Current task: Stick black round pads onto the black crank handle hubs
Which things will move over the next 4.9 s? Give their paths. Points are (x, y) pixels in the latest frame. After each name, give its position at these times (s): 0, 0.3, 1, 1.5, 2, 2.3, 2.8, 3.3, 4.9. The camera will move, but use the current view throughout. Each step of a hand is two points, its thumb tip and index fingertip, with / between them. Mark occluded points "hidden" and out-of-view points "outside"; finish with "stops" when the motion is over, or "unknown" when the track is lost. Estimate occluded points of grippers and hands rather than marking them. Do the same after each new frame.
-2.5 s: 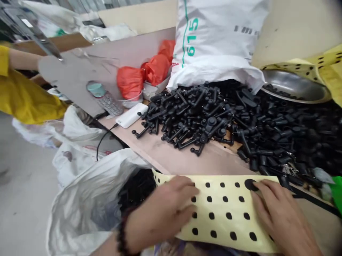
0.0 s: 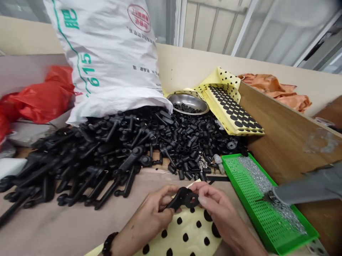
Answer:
black crank handle: (176, 201) (178, 203) (179, 205) (178, 207) (180, 206) (179, 204) (161, 235) hidden hidden
black crank handle: (130, 160) (130, 160) (130, 160) (130, 160) (130, 160) (130, 160) (130, 160) (130, 160) (122, 161)
black round pad: (191, 200) (190, 201) (190, 203) (188, 204) (186, 205) (186, 203) (168, 233) hidden hidden
black round pad: (198, 190) (198, 190) (198, 190) (198, 190) (198, 190) (198, 190) (198, 190) (198, 190) (200, 209)
left hand: (173, 213)/(183, 194) (174, 217)/(185, 195) (173, 221)/(187, 200) (174, 221)/(187, 201) (185, 203)/(186, 204) (186, 202)/(186, 199) (170, 228)/(172, 218) unknown
right hand: (199, 199)/(202, 204) (197, 199)/(201, 205) (198, 203)/(202, 210) (195, 204)/(199, 209) (192, 205)/(194, 210) (197, 199)/(193, 205) (180, 224)/(169, 221) (211, 208)/(206, 209) (208, 205)/(209, 212)

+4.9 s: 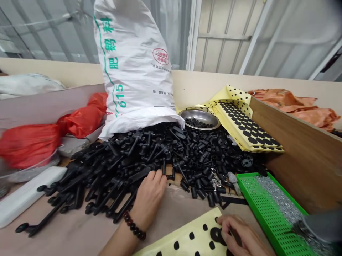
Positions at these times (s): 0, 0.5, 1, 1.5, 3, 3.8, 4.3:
black crank handle: (142, 174) (182, 206) (184, 208) (194, 229) (199, 223) (199, 226) (199, 227)
black round pad: (216, 234) (216, 230) (216, 228) (214, 231) (207, 226) stops
left hand: (158, 182)/(164, 182) (173, 209)/(179, 211) (185, 211)/(188, 195) (178, 227)/(181, 216) (197, 233)/(208, 221) (203, 231)/(208, 224) (201, 229)/(207, 227)
right hand: (225, 231)/(226, 240) (225, 228)/(227, 236) (223, 229)/(228, 237) (223, 229)/(227, 237) (215, 226)/(220, 234) (214, 227)/(219, 236) (215, 229)/(219, 235)

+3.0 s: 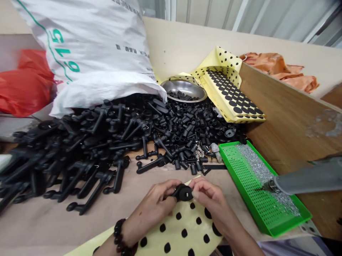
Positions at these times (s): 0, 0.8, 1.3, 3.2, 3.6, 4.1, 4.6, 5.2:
yellow pad backing sheet: (166, 228) (166, 228) (166, 228) (166, 228) (148, 234) (146, 234) (149, 225) (168, 230)
black crank handle: (151, 165) (151, 165) (151, 165) (151, 165) (151, 165) (151, 165) (151, 165) (169, 189)
black round pad: (202, 199) (202, 199) (202, 199) (202, 199) (204, 198) (204, 198) (202, 203) (192, 197)
left hand: (175, 201)/(187, 188) (180, 198)/(187, 191) (180, 196)/(186, 193) (171, 239)/(186, 223) (195, 210)/(202, 203) (197, 212)/(203, 198) (189, 211)/(195, 205) (170, 192)/(177, 180)
right hand: (193, 192)/(197, 198) (192, 194)/(196, 200) (193, 194)/(196, 199) (210, 198)/(205, 197) (211, 197)/(206, 196) (212, 197)/(207, 199) (209, 206)/(210, 215) (200, 198)/(205, 203)

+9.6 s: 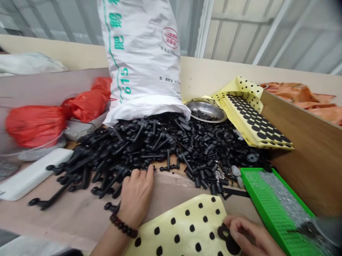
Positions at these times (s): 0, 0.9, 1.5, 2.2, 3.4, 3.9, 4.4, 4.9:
yellow pad backing sheet: (179, 231) (179, 231) (179, 231) (179, 231) (179, 231) (179, 231) (169, 252) (163, 249)
black crank handle: (124, 191) (194, 208) (194, 210) (194, 211) (193, 209) (174, 244) hidden hidden
black round pad: (224, 232) (203, 211) (201, 212) (201, 213) (200, 209) (181, 242) hidden hidden
black round pad: (233, 245) (233, 245) (233, 245) (233, 245) (233, 245) (233, 245) (233, 245) (237, 255)
left hand: (149, 179)/(150, 167) (189, 218)/(202, 209) (188, 220)/(206, 207) (190, 219)/(208, 207) (201, 208)/(200, 206) (177, 255)/(182, 235) outside outside
right hand: (229, 227)/(232, 241) (211, 210)/(214, 216) (209, 213)/(211, 217) (209, 212)/(212, 218) (216, 200)/(208, 195) (196, 243)/(185, 222) outside/(229, 246) outside/(234, 254)

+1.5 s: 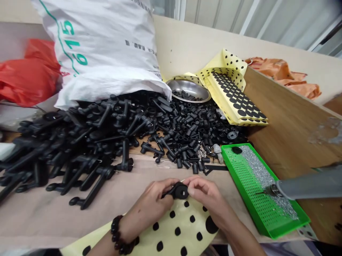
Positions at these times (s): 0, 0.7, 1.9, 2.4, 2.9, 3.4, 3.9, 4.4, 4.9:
yellow pad backing sheet: (163, 229) (163, 229) (163, 229) (163, 229) (141, 237) (138, 233) (134, 235) (143, 227) (143, 227)
black crank handle: (173, 191) (173, 192) (172, 190) (151, 225) hidden hidden hidden hidden hidden
black crank handle: (95, 189) (95, 189) (95, 189) (95, 189) (95, 189) (95, 189) (95, 189) (123, 186) (171, 201)
black round pad: (182, 191) (181, 192) (180, 189) (159, 222) hidden hidden hidden hidden hidden
black round pad: (212, 225) (212, 225) (212, 225) (212, 225) (212, 225) (209, 227) (205, 240) (185, 226) (186, 204)
left hand: (168, 201)/(187, 186) (170, 199)/(188, 186) (181, 187)/(181, 186) (155, 234)/(162, 215) outside/(190, 242) (213, 253)/(211, 225) (186, 234)/(186, 221) (129, 187)/(133, 172) (174, 208)/(182, 191)
right hand: (188, 191)/(191, 194) (188, 190)/(191, 195) (196, 179)/(189, 174) (175, 220)/(163, 203) (216, 221)/(208, 214) (219, 221)/(212, 220) (213, 236)/(215, 245) (201, 212)/(203, 222) (192, 200)/(197, 204)

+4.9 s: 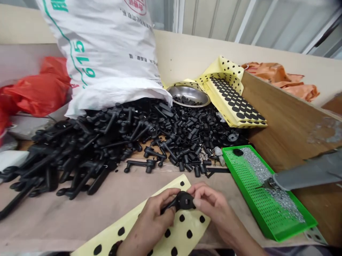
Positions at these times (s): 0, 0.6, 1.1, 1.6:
left hand: (177, 210)/(185, 193) (172, 215)/(186, 195) (183, 203)/(185, 195) (184, 202)/(185, 195)
right hand: (194, 201)/(199, 206) (193, 201)/(198, 207) (192, 201)/(196, 206) (199, 193)/(193, 202)

